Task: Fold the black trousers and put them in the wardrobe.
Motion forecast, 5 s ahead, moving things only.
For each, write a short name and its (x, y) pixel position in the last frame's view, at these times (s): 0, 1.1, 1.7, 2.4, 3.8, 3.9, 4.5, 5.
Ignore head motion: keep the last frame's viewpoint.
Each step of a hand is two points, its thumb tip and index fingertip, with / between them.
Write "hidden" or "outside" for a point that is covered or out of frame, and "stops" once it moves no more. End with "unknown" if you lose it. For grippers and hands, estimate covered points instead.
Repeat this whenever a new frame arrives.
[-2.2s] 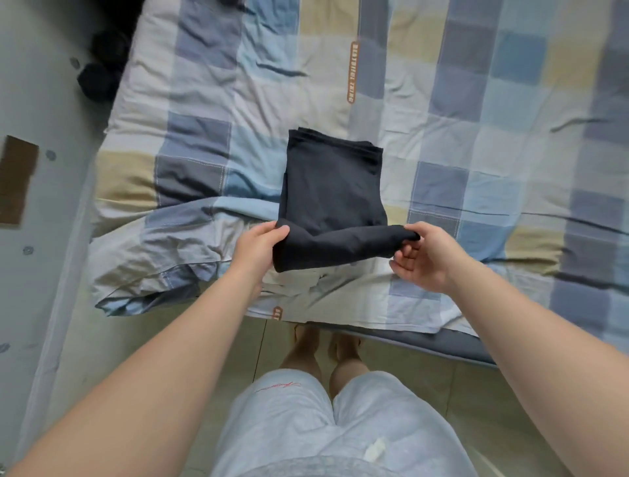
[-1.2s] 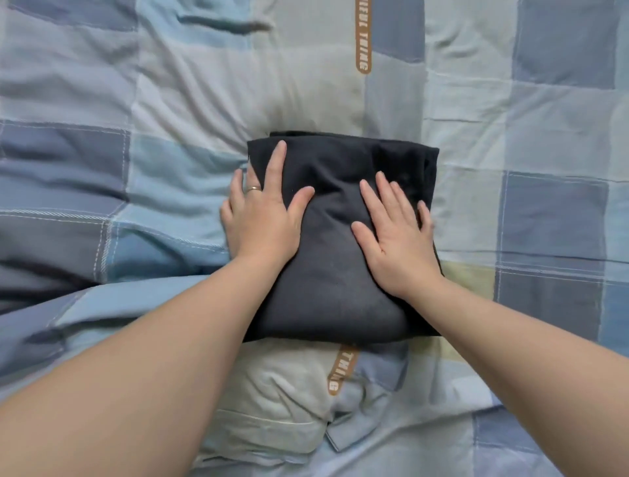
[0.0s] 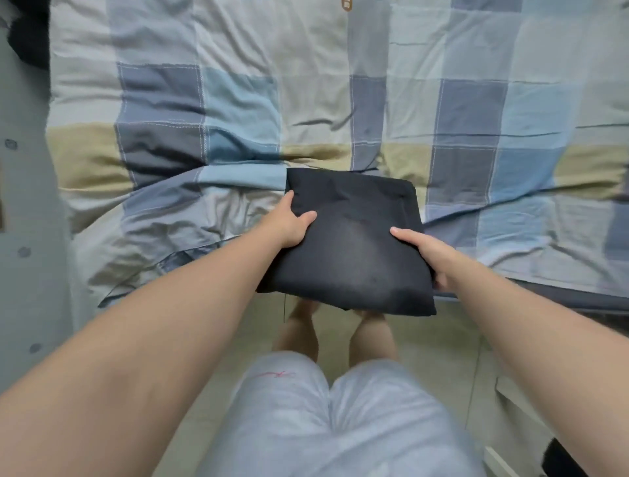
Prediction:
black trousers: (349, 241) outside outside outside outside outside outside outside
left hand: (314, 210)/(288, 191) outside outside outside outside outside outside outside
right hand: (388, 232)/(384, 243) outside outside outside outside outside outside outside

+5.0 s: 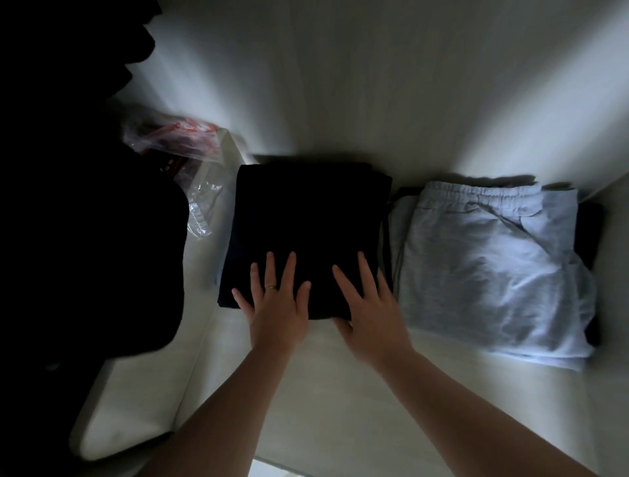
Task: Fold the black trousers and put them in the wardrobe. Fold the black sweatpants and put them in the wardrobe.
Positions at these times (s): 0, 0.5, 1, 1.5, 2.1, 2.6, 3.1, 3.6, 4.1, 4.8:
black trousers: (307, 239) (300, 225) (300, 225) (300, 225) (300, 225) hidden hidden hidden hidden hidden
left hand: (304, 282)/(288, 254) (359, 476)/(332, 420) outside unknown
right hand: (334, 314)/(336, 263) outside/(410, 429) outside unknown

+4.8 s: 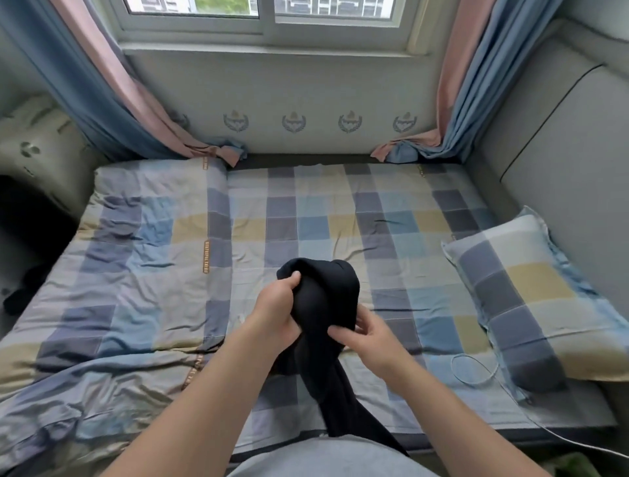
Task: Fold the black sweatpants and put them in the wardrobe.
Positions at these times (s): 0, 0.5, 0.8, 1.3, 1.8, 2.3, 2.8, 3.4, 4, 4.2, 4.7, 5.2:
black sweatpants with white drawstring: (319, 329) (413, 325) (503, 314) (413, 309) (407, 292) (429, 334) (428, 322) (424, 325) (443, 336) (451, 322) (415, 340) (435, 342)
left hand: (300, 276)/(311, 281) (409, 310)/(378, 268) (495, 332)/(494, 302) (417, 237)/(420, 245) (410, 168)/(429, 182) (425, 252)/(413, 259) (414, 305)/(417, 303) (422, 237)/(431, 241) (436, 299)/(422, 288) (452, 331)/(441, 316) (381, 263)/(386, 268) (361, 273)/(348, 277)
right hand: (327, 327)/(327, 307) (467, 259)/(464, 262) (527, 246)/(528, 245) (510, 236)/(501, 219) (391, 306)/(384, 297) (437, 251)/(425, 251) (448, 243)/(434, 236) (410, 342)/(423, 308) (454, 260)/(449, 265) (463, 248)/(460, 250) (423, 346)/(412, 304) (451, 289)/(452, 285)

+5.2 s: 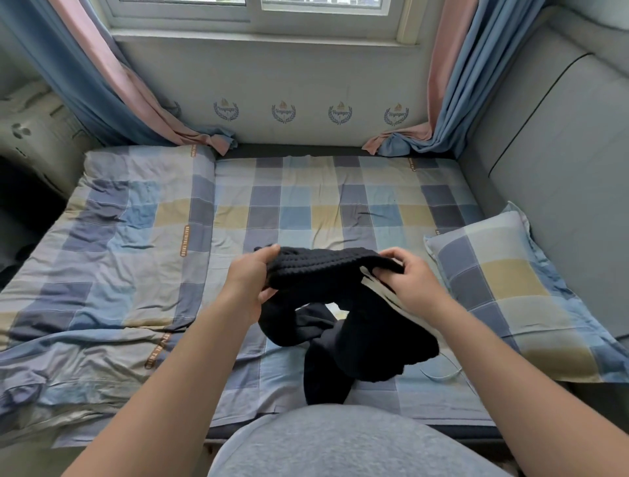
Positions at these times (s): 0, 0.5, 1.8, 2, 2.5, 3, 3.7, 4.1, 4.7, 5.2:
black sweatpants with white drawstring: (349, 320) (366, 323) (323, 351) (322, 334) (324, 249) (336, 64) outside hidden hidden outside
left hand: (280, 248)/(274, 254) (331, 286)/(324, 299) (235, 328)/(236, 326) (248, 316)/(249, 304) (225, 161)/(219, 169) outside unknown
right hand: (372, 269)/(371, 265) (359, 260)/(356, 262) (397, 320)/(396, 318) (402, 312)/(391, 290) (422, 160)/(426, 158) outside unknown

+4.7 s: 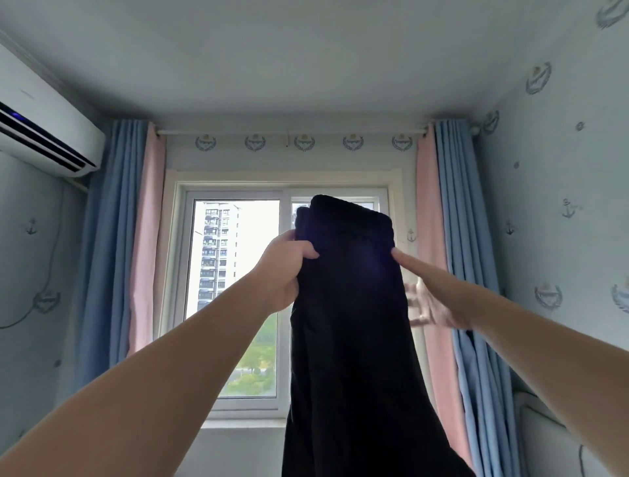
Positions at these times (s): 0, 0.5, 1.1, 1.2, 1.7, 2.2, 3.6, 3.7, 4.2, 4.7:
black sweatpants with white drawstring: (356, 359) (225, 363) outside outside hidden outside outside outside hidden hidden
left hand: (311, 263)/(323, 243) (185, 256)/(184, 243) outside outside outside outside unknown
right hand: (386, 254)/(382, 265) (256, 262)/(266, 260) (54, 213)/(77, 214) outside outside outside outside unknown

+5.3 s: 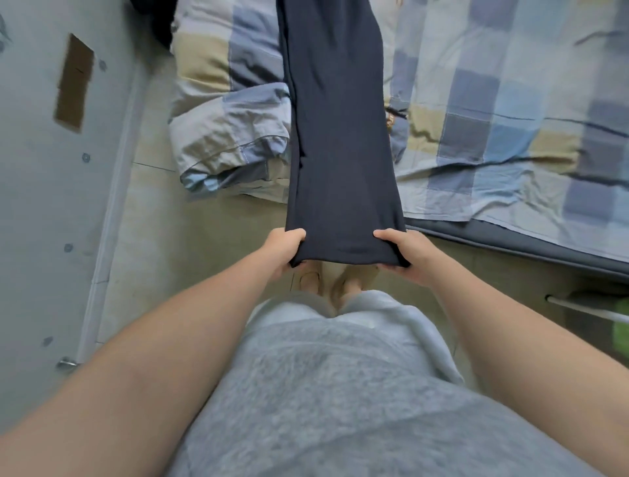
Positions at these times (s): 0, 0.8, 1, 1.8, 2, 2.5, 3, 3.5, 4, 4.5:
black sweatpants with white drawstring: (341, 113) (369, 244) (377, 273) (380, 179) (365, 119) (340, 74) (333, 97) (333, 97) (333, 115) (336, 101)
left hand: (301, 241)/(304, 238) (335, 376)/(326, 379) (342, 414)/(332, 418) (337, 219)/(341, 228) (321, 132)/(328, 136) (300, 26)/(306, 21) (303, 20)/(309, 35) (312, 137)/(319, 141) (310, 186)/(293, 189) (310, 178)/(307, 181)
right hand: (371, 233)/(374, 232) (415, 376)/(413, 369) (422, 414)/(421, 405) (448, 216)/(445, 225) (436, 130)/(435, 140) (389, 14)/(389, 24) (372, 11)/(361, 39) (374, 120)/(361, 133) (365, 190)/(373, 195) (380, 179)/(376, 181)

